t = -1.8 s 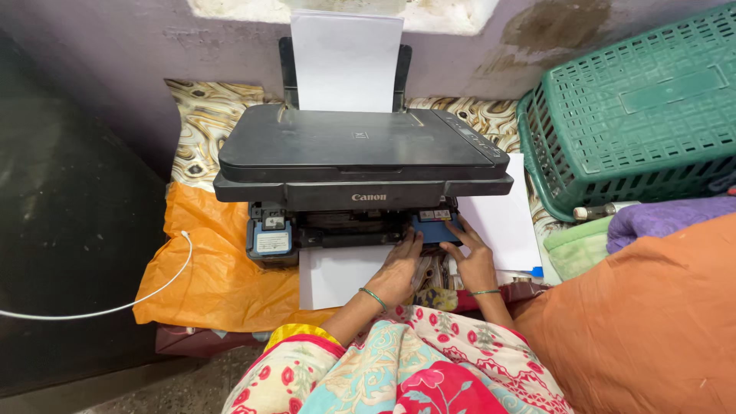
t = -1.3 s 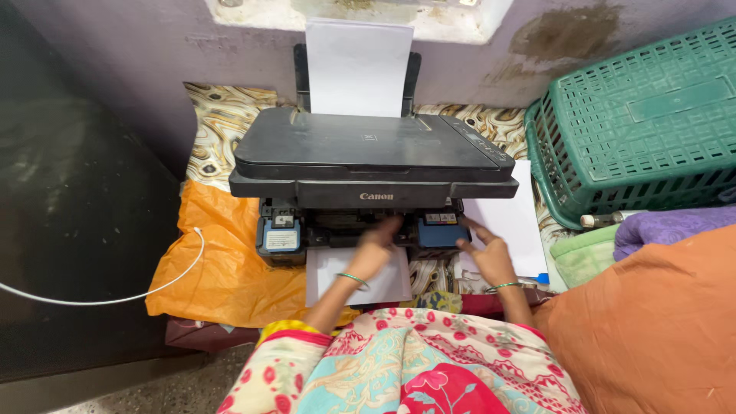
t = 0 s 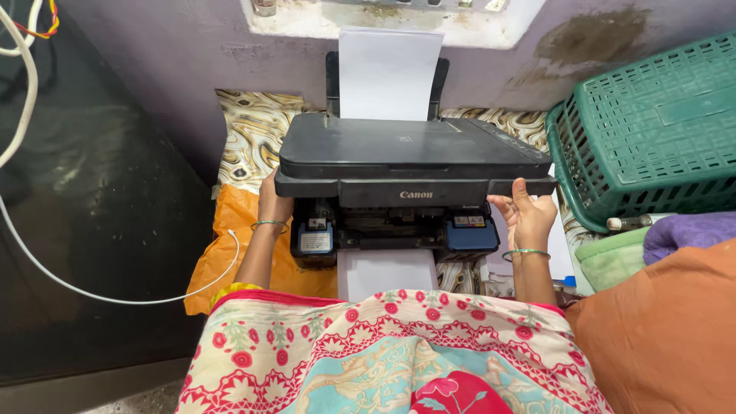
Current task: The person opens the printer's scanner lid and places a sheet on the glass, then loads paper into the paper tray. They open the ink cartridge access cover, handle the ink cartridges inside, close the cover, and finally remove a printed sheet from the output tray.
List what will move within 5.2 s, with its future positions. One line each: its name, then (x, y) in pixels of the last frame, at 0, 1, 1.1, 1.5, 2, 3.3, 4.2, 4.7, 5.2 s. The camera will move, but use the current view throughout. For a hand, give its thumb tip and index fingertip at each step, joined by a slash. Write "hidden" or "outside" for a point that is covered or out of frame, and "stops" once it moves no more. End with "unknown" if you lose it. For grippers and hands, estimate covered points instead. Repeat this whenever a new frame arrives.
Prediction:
black printer scanner unit (ink access cover): (414, 184) (408, 207) (405, 208) (399, 209) (396, 209) (398, 201) stops
black scanner lid: (403, 144) (396, 179) (394, 181) (392, 190) (390, 193) (388, 195) (401, 153) (412, 104) (411, 96)
left hand: (293, 174)/(293, 167) (281, 206)/(289, 192) (283, 211)/(288, 198) (286, 223)/(288, 207) (298, 223)/(290, 209) (351, 252)/(359, 238) (357, 173)/(364, 160) (366, 85)/(370, 79) (364, 68)/(369, 53)
right hand: (522, 180)/(529, 194) (494, 230)/(481, 245) (492, 231)/(483, 256) (481, 242)/(468, 262) (472, 250)/(470, 268) (419, 255)/(425, 239) (441, 190)/(439, 176) (470, 232)/(471, 218) (392, 248)/(404, 206)

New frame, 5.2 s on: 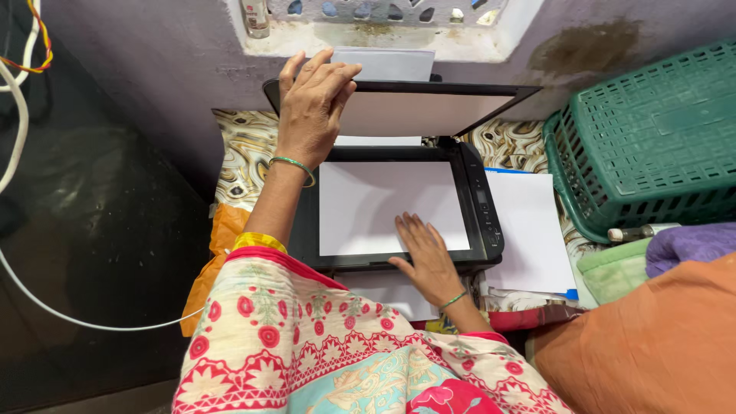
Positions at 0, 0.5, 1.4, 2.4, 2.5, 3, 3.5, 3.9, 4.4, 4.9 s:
white paper sheet: (391, 208) (391, 204) (399, 208) (390, 204) (389, 203) (389, 206) (422, 182) (413, 209) (401, 207) (395, 209)
left hand: (353, 85)/(358, 70) (357, 92)/(361, 66) (361, 102)/(365, 67) (359, 114)/(361, 78) (359, 115)/(361, 78) (358, 113)/(358, 75) stops
right hand: (389, 260)/(400, 218) (404, 243)/(412, 211) (516, 290)/(565, 278) (327, 251)/(349, 204) (325, 249)/(348, 203) (358, 247)/(339, 208) (468, 214)/(464, 214) (447, 230)/(441, 241) (433, 231)/(432, 242) (473, 245)/(497, 244)

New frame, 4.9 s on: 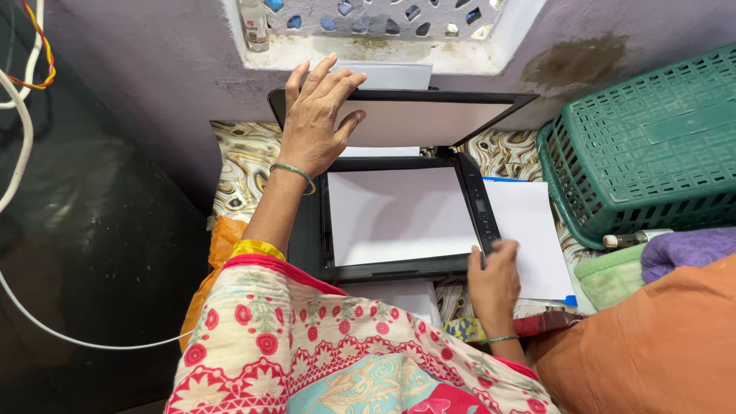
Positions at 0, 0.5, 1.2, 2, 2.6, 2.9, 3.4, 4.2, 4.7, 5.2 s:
black scanner lid: (403, 118) (403, 118) (403, 131) (383, 212) stops
stack of white paper: (391, 76) (391, 76) (391, 76) (391, 76) (391, 76) (391, 76) (391, 76) (368, 90) (374, 96) (372, 110)
left hand: (364, 117)/(365, 79) (362, 117)/(363, 77) (363, 123)/(366, 97) (332, 272)/(358, 250) (339, 279)/(359, 256) (360, 240)/(362, 233) (377, 196)/(376, 174) (346, 122)/(330, 102) (342, 128)/(329, 105) (338, 143)/(325, 134)
right hand: (474, 250)/(498, 248) (383, 250)/(385, 216) (461, 201)/(456, 186) (480, 246)/(486, 242) (472, 253)/(478, 255) (462, 224)/(465, 221) (399, 110)/(392, 69) (397, 108)/(395, 70) (415, 122)/(421, 87) (405, 145)/(414, 133)

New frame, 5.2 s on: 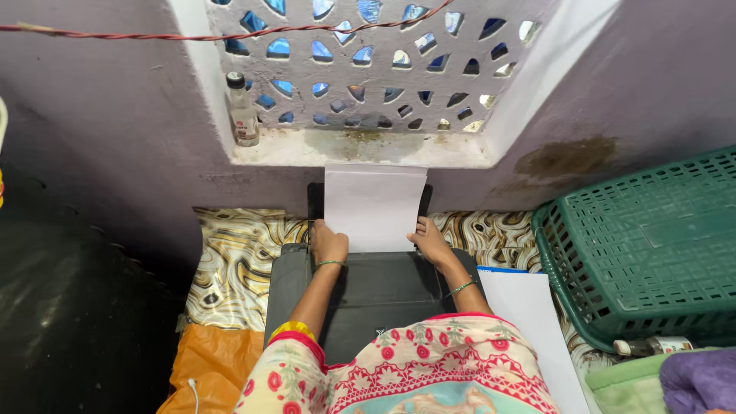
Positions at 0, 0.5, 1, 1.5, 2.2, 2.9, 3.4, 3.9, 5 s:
stack of white paper: (373, 209) (371, 206) (371, 206) (379, 188) stops
white paper sheet: (527, 315) (527, 315) (527, 315) (527, 315) (532, 336) (531, 334) (592, 266) (481, 309) (378, 225)
left hand: (335, 235)/(322, 223) (337, 229)/(318, 206) (331, 230)/(316, 209) (369, 290)/(367, 263) (443, 377)/(443, 356) (449, 380)/(448, 363) (492, 354)/(495, 349) (424, 315)/(399, 264) (349, 178)/(350, 177)
right hand: (406, 234)/(416, 218) (404, 221)/(416, 204) (415, 228)/(420, 211) (551, 390)/(549, 365) outside/(525, 383) (555, 389)/(550, 384) (659, 321)/(660, 316) (573, 338)/(552, 318) (428, 224)/(425, 189)

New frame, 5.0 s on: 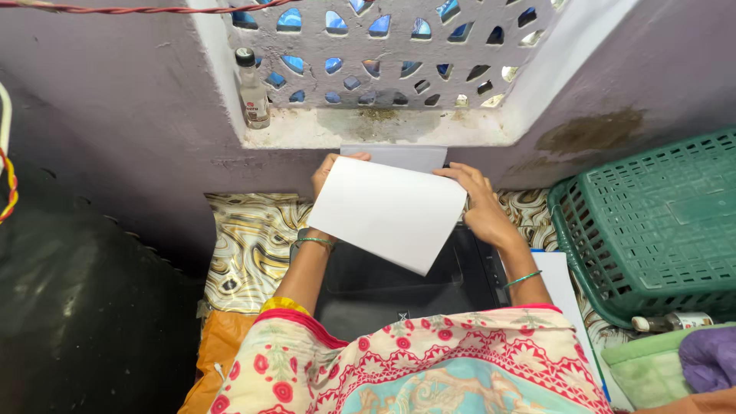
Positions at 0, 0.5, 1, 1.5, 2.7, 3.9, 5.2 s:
white paper sheet: (389, 212) (391, 201) (391, 200) (390, 176) (389, 191) (390, 177) (390, 177)
white paper sheet: (559, 301) (559, 301) (559, 301) (559, 301) (559, 301) (559, 301) (544, 312)
left hand: (358, 164)/(359, 162) (349, 186)/(346, 184) (351, 189)/(353, 193) (348, 185)/(341, 192) (347, 187)/(338, 187) (384, 284)/(384, 276) (463, 366)/(461, 353)
right hand: (441, 210)/(437, 173) (435, 186)/(433, 185) (440, 181)/(436, 187) (435, 182)/(437, 181) (433, 197)/(437, 196) (568, 391)/(569, 376) (526, 383)/(528, 367)

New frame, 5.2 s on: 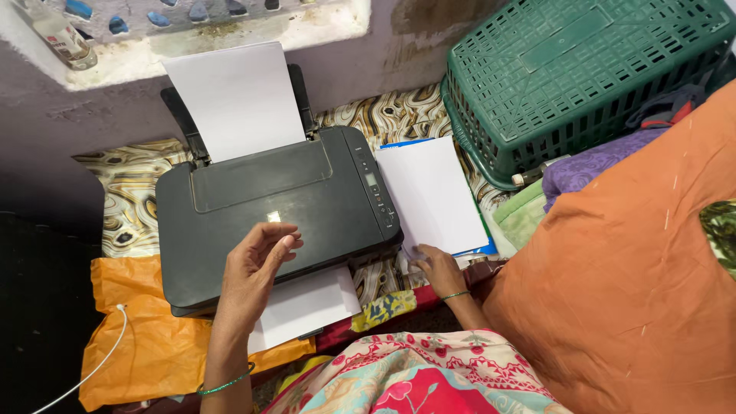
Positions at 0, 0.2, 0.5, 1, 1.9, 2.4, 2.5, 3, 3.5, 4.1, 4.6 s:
white paper sheet: (432, 198) (433, 197) (433, 197) (429, 194) (317, 149) (250, 102) (250, 102) (249, 108) (245, 114) (240, 113) (230, 107)
left hand: (290, 239)/(295, 231) (306, 239)/(312, 232) (344, 239)/(351, 234) (388, 233)/(394, 233) (290, 176)/(294, 167) (196, 116)/(192, 118) (192, 115)/(191, 117) (198, 129)/(194, 130) (199, 134)/(192, 133) (192, 140)/(185, 138) (151, 293)/(154, 283)
right hand: (417, 260)/(419, 246) (422, 255)/(424, 251) (429, 244)/(432, 241) (450, 215)/(453, 217) (370, 142)/(373, 126) (299, 87)/(302, 88) (300, 92)/(303, 94) (298, 107)/(300, 110) (294, 120)/(303, 120) (297, 129)/(306, 105) (408, 241)/(399, 225)

